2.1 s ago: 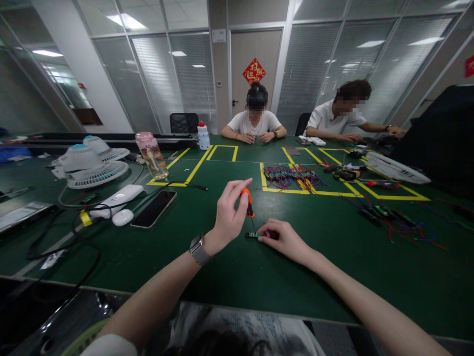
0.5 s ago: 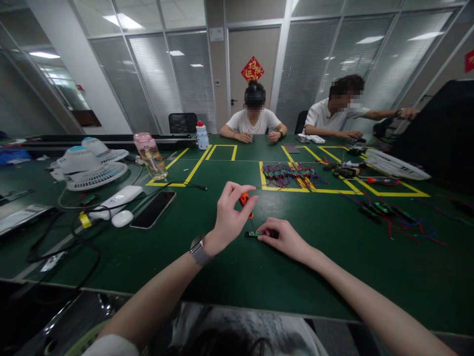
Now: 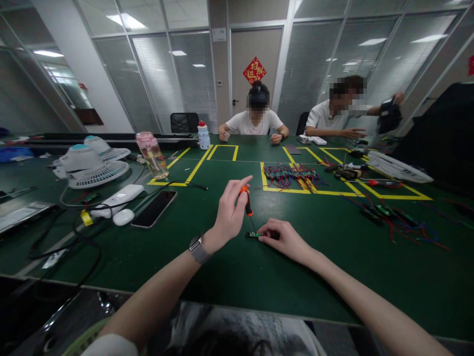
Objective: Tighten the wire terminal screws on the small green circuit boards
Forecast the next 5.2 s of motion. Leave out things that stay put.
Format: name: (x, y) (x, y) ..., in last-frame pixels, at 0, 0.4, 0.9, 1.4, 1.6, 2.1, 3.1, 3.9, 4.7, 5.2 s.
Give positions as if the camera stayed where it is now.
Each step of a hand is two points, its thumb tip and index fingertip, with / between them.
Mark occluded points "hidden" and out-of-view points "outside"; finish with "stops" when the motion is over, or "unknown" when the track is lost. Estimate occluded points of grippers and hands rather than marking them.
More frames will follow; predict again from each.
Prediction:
left hand: (247, 192)/(254, 180) (248, 194)/(256, 180) (253, 195)/(256, 183) (253, 195)/(256, 185) (250, 195)/(257, 183) (252, 195)/(257, 185) (254, 197)/(255, 190) (249, 195)/(256, 182) (254, 197)/(259, 184) (256, 197)/(258, 190)

